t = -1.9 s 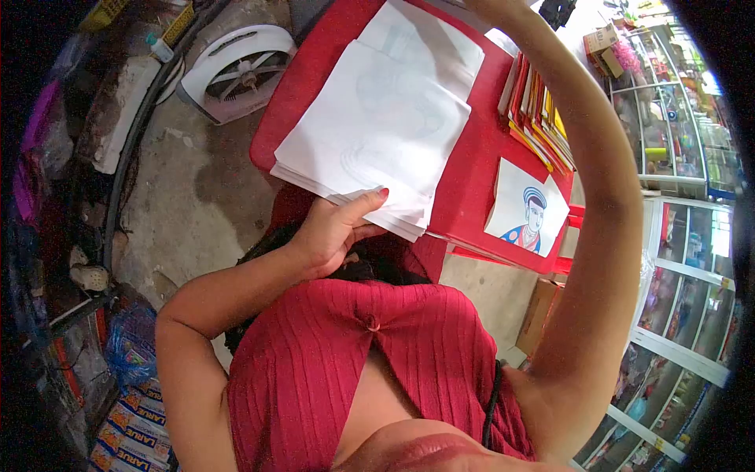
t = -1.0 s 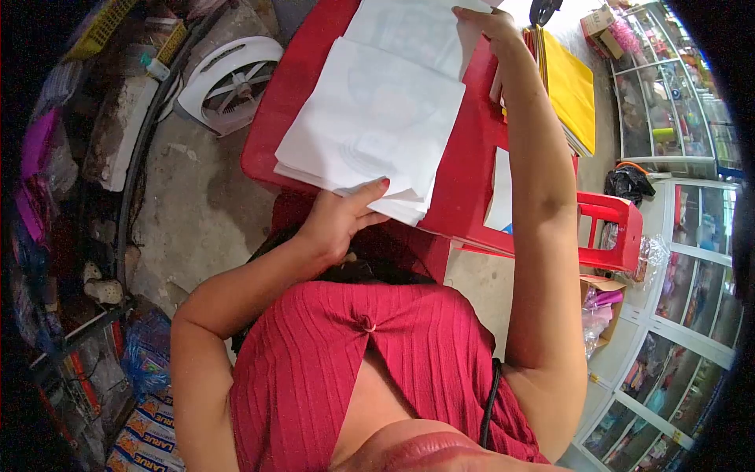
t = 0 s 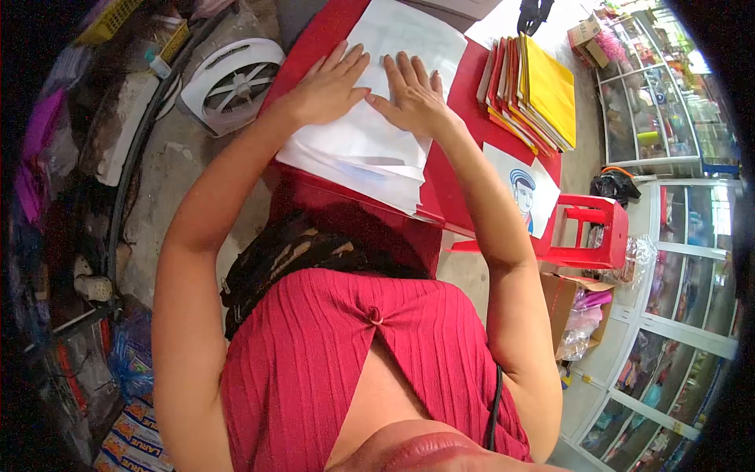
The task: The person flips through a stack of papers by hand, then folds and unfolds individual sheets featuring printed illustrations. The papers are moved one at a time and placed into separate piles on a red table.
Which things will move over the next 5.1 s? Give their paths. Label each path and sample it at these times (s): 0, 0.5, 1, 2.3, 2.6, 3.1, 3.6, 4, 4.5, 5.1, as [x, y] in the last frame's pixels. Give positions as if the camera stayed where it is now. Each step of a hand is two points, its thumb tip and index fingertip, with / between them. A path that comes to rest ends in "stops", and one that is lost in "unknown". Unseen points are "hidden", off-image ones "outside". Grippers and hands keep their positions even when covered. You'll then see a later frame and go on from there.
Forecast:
white sheet printed with a blue-robed figure: [380, 100] [387, 94] [387, 94] [376, 122] [375, 127] [384, 128] [382, 129] [377, 146] [383, 142] [378, 135]
left hand: [363, 90]/[361, 59] [370, 105]/[364, 61] [372, 104]/[367, 54] [334, 189]/[358, 177] [337, 207]/[360, 185] [332, 139]/[346, 117] [327, 155]/[344, 119] [328, 194]/[339, 141] [346, 148]/[361, 117] [339, 134]/[356, 107]
right hand: [369, 100]/[390, 57] [444, 40]/[466, 46] [464, 30]/[475, 25] [428, 137]/[424, 126] [436, 142]/[429, 131] [432, 148]/[428, 136] [440, 168]/[424, 138] [439, 179]/[419, 156] [440, 184]/[423, 161] [427, 159]/[429, 151]

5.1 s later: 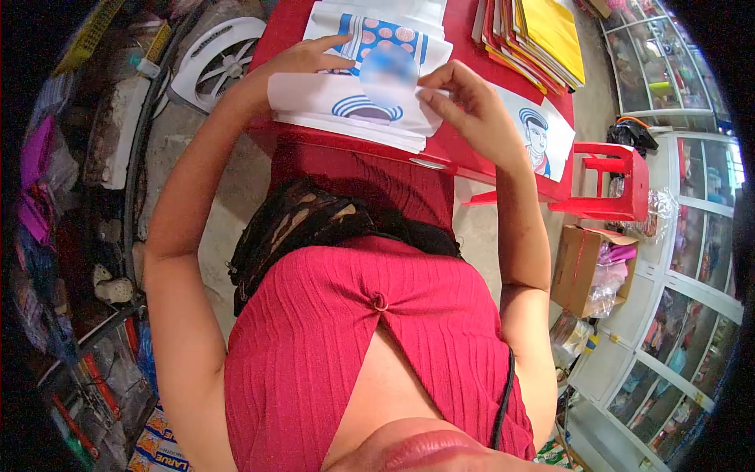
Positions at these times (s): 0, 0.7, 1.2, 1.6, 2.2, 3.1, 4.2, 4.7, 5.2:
white sheet printed with a blue-robed figure: [368, 78] [367, 58] [375, 55] [375, 56] [363, 96] [362, 89] [369, 91] stops
left hand: [332, 88]/[345, 59] [308, 20]/[316, 20] [329, 43]/[310, 41] [320, 45]/[303, 30] [333, 72]/[330, 47] [325, 76]/[341, 42] [336, 107]/[346, 81] stops
right hand: [424, 95]/[425, 87] [419, 33]/[428, 29] [427, 40]/[447, 30] [434, 41]/[450, 32] [419, 183]/[413, 175] [395, 147]/[398, 96] [447, 105]/[430, 83] [453, 106]/[434, 86] [448, 114]/[426, 98]

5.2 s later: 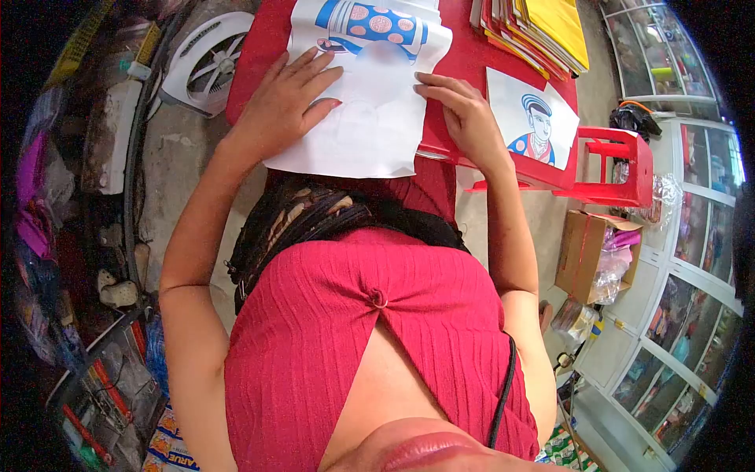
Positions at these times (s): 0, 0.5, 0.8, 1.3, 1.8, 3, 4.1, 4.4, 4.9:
white sheet printed with a blue-robed figure: [360, 85] [361, 85] [360, 86] [362, 72] [363, 65] [363, 63] [363, 57] [371, 53] [366, 63]
left hand: [328, 102]/[334, 70] [329, 103]/[335, 71] [330, 103]/[334, 71] [349, 64]/[346, 56] [348, 54]/[365, 35] unknown
right hand: [447, 103]/[423, 86] [440, 106]/[421, 87] [437, 108]/[420, 89] [410, 75]/[404, 61] [397, 55]/[388, 34] [365, 84]/[359, 41] [389, 53]/[408, 21] [400, 63]/[425, 23] [424, 131]/[418, 107]

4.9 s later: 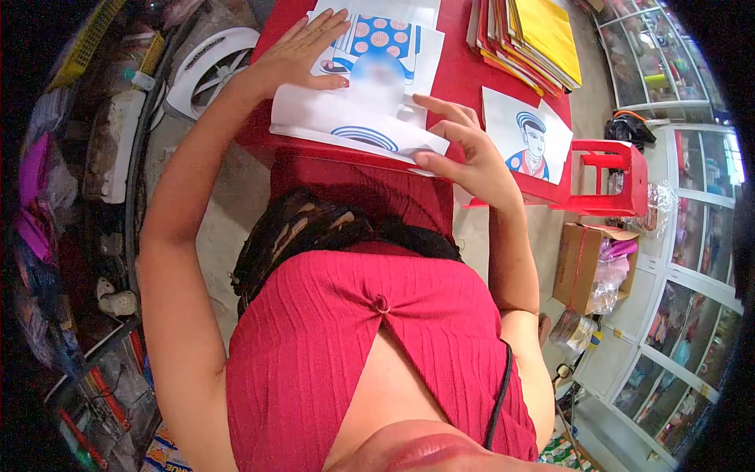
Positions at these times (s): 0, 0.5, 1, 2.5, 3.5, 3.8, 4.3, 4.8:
white sheet printed with a blue-robed figure: [368, 85] [362, 67] [361, 64] [367, 62] [368, 60] stops
right hand: [422, 152]/[417, 129] [415, 42]/[423, 42] [421, 40]/[427, 44] [430, 48]/[433, 38] [404, 77]/[433, 48] [403, 77]/[433, 46] [387, 87]/[433, 46] [384, 91]/[433, 44]

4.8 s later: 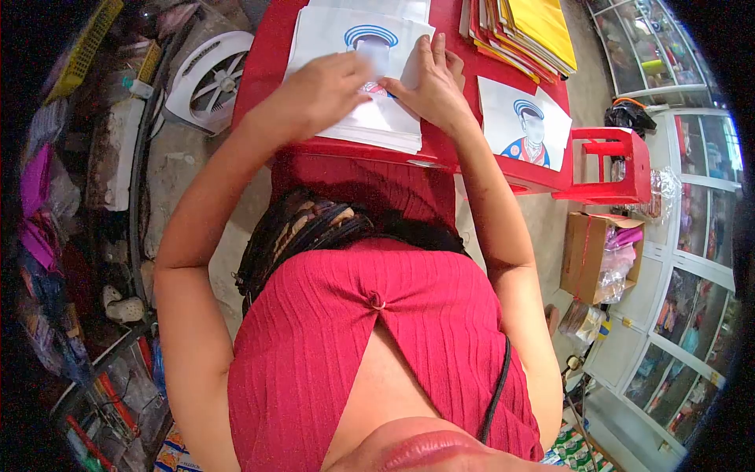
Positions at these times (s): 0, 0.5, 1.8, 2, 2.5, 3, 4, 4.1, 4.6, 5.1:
white sheet printed with a blue-robed figure: [363, 52] [361, 56] [359, 52] [362, 52] [359, 59] [362, 53] [387, 29] [392, 30] [383, 38] [414, 75]
left hand: [355, 97]/[372, 68] [355, 115]/[361, 78] [348, 115]/[365, 85] [349, 114]/[364, 87] [350, 115]/[350, 81] [334, 49]/[333, 14] outside outside [345, 16]/[341, 13] [386, 42]/[377, 35]

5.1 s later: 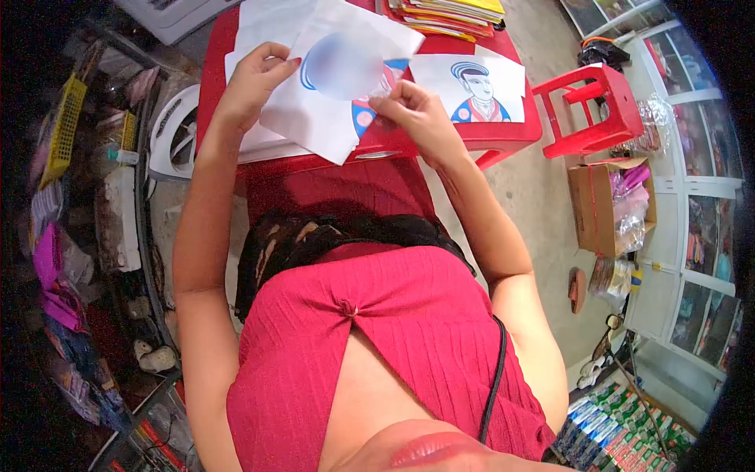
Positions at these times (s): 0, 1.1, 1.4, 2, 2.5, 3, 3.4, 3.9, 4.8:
white sheet printed with a blue-robed figure: [339, 77] [461, 92] stops
left hand: [295, 58]/[289, 54] [456, 61]/[453, 52] [454, 58]/[452, 48] [453, 62]/[452, 52] [450, 158]/[453, 110] [429, 169]/[436, 120] [427, 168]/[432, 122] [426, 169]/[432, 120] [462, 98]/[447, 58]
right hand: [373, 103]/[378, 106] [499, 112]/[522, 102] [494, 109]/[501, 93] [471, 123]/[468, 103] [465, 135]/[465, 102] [500, 134]/[499, 107] [435, 112]/[430, 82] [469, 81]/[474, 55] [468, 81]/[486, 53]

